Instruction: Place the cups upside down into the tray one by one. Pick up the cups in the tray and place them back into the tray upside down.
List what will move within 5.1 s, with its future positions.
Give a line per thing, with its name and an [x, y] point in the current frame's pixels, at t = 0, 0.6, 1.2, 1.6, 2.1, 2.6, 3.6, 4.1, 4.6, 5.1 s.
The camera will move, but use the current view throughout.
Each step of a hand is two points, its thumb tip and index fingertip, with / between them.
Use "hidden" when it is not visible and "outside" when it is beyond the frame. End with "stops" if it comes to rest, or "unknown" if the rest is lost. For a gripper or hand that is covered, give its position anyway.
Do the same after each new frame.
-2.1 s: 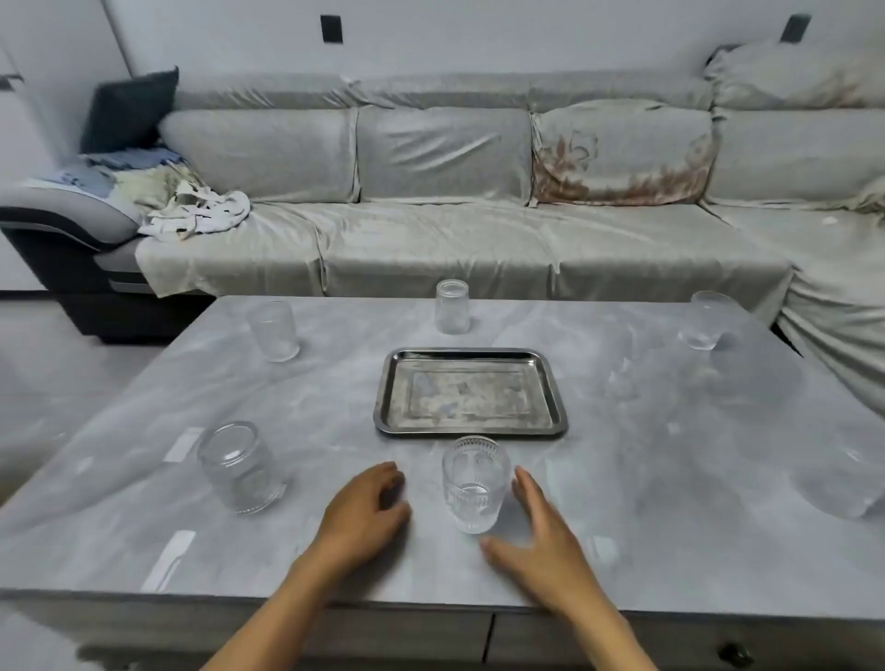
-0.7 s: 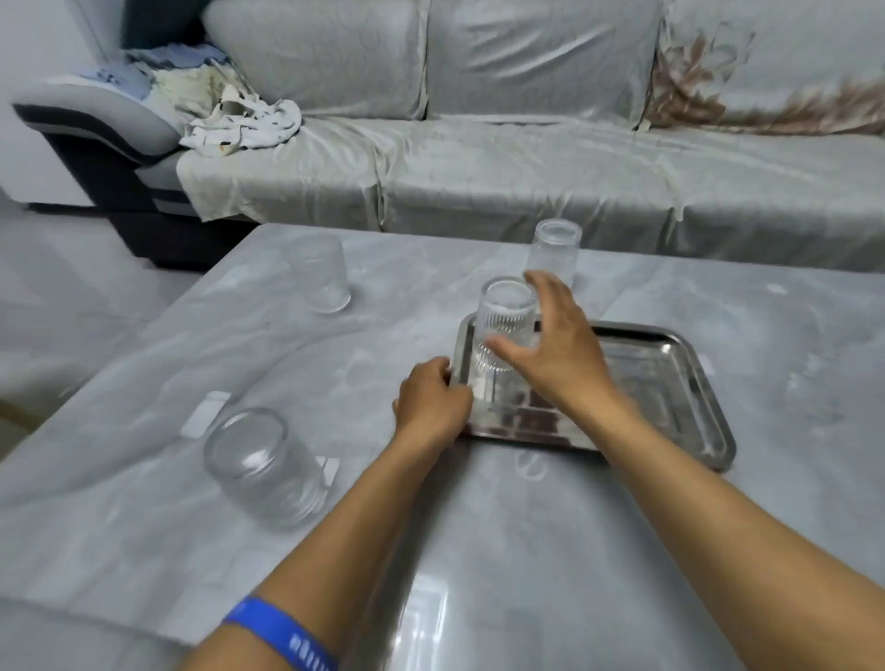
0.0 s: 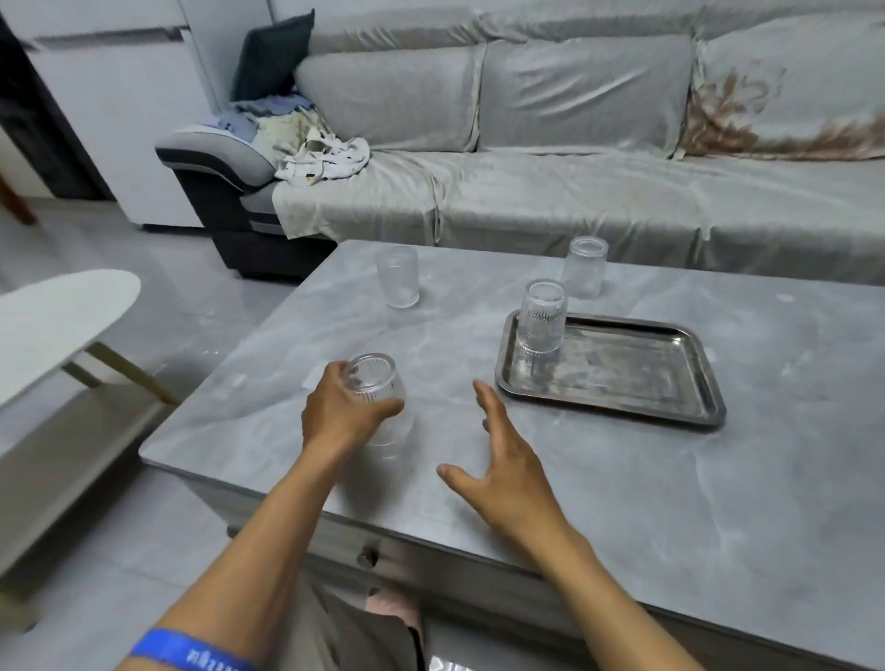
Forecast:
clear ribbed glass cup: [378, 397] [636, 309] [591, 321] stops
clear ribbed glass cup: [398, 277] [398, 277] [398, 277] [398, 277] [403, 276] [571, 319] [645, 325] stops
left hand: [409, 400]/[364, 363] [503, 344]/[498, 329] [508, 363]/[520, 346] [449, 317]/[426, 282] [410, 281]/[401, 282] [557, 338]/[557, 339] [543, 360]/[509, 314] [600, 364]/[577, 311] [884, 541]/[830, 435] outside/[836, 473]
right hand: [437, 466]/[475, 371] [599, 329]/[660, 279] [568, 341]/[601, 291] [488, 374]/[516, 300] [467, 388]/[483, 320] [595, 293]/[551, 314] [623, 326]/[650, 294] [655, 389]/[707, 334] outside outside

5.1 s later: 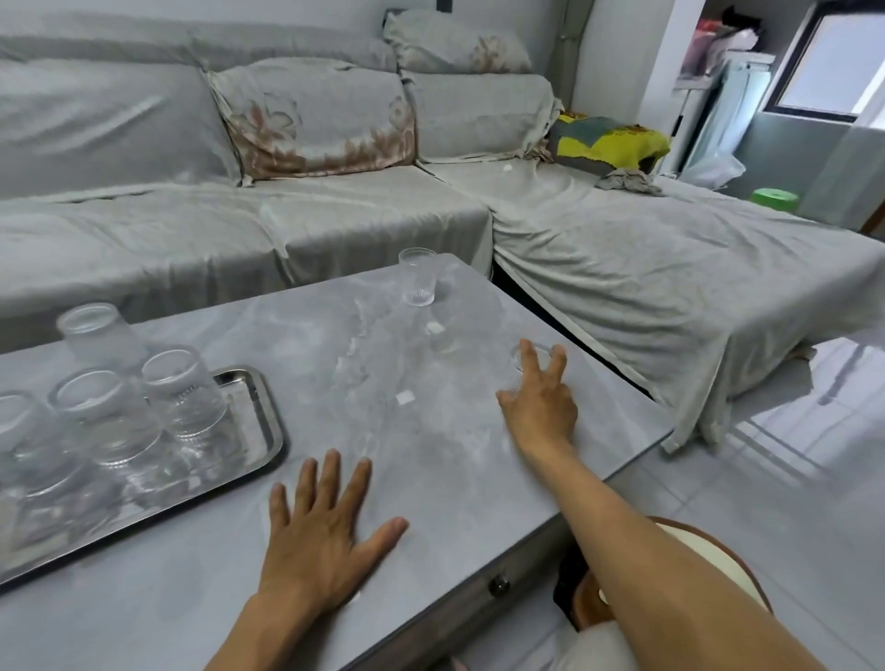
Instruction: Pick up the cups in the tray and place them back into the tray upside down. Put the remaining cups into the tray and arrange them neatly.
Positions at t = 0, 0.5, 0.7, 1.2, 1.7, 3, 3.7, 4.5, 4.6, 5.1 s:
clear ribbed glass cup: [532, 368] [373, 377] [190, 423] [32, 488] [16, 507] stops
clear ribbed glass cup: [102, 339] [102, 339] [102, 339] [102, 339] [102, 339] [35, 303] [93, 469] [109, 463] stops
left hand: [398, 519]/[364, 452] [236, 489]/[218, 431] outside outside outside outside outside [160, 533]/[170, 468] [230, 477]/[232, 419] [362, 370]/[342, 338]
right hand: [500, 394]/[526, 336] [303, 428]/[322, 358] [92, 483]/[121, 391] outside outside [18, 320]/outside [70, 488]/[34, 426] [222, 416]/[236, 333] [288, 381]/[308, 304] [389, 315]/[428, 255]

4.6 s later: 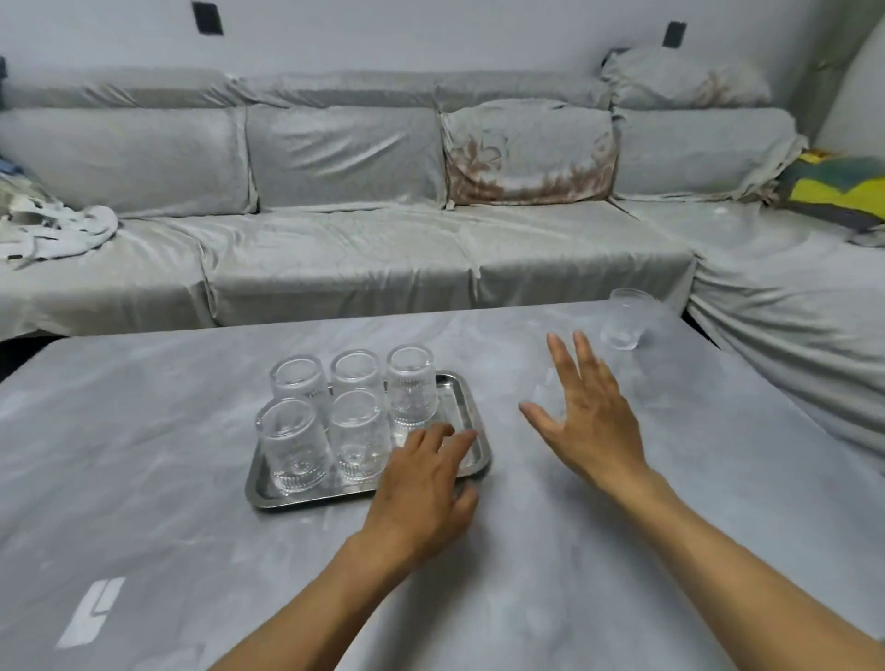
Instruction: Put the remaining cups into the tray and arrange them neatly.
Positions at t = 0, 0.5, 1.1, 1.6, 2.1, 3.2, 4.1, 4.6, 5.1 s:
clear ribbed glass cup: [625, 318] [625, 318] [628, 315] [574, 331] [425, 352] [414, 425] stops
left hand: [468, 479]/[473, 424] [565, 404]/[545, 367] [563, 404]/[544, 368] [542, 421]/[541, 370] [276, 450]/[276, 410] [260, 486]/[267, 390] [287, 405]/[294, 350] [312, 405]/[316, 360] [245, 378]/[249, 375]
right hand: [522, 402]/[556, 332] [608, 355]/[666, 300] [599, 334]/[650, 317] [561, 356]/[596, 322] [412, 353]/[448, 306] [451, 452]/[446, 373] [366, 391]/[366, 341] [363, 388]/[364, 348] [464, 365]/[466, 374]

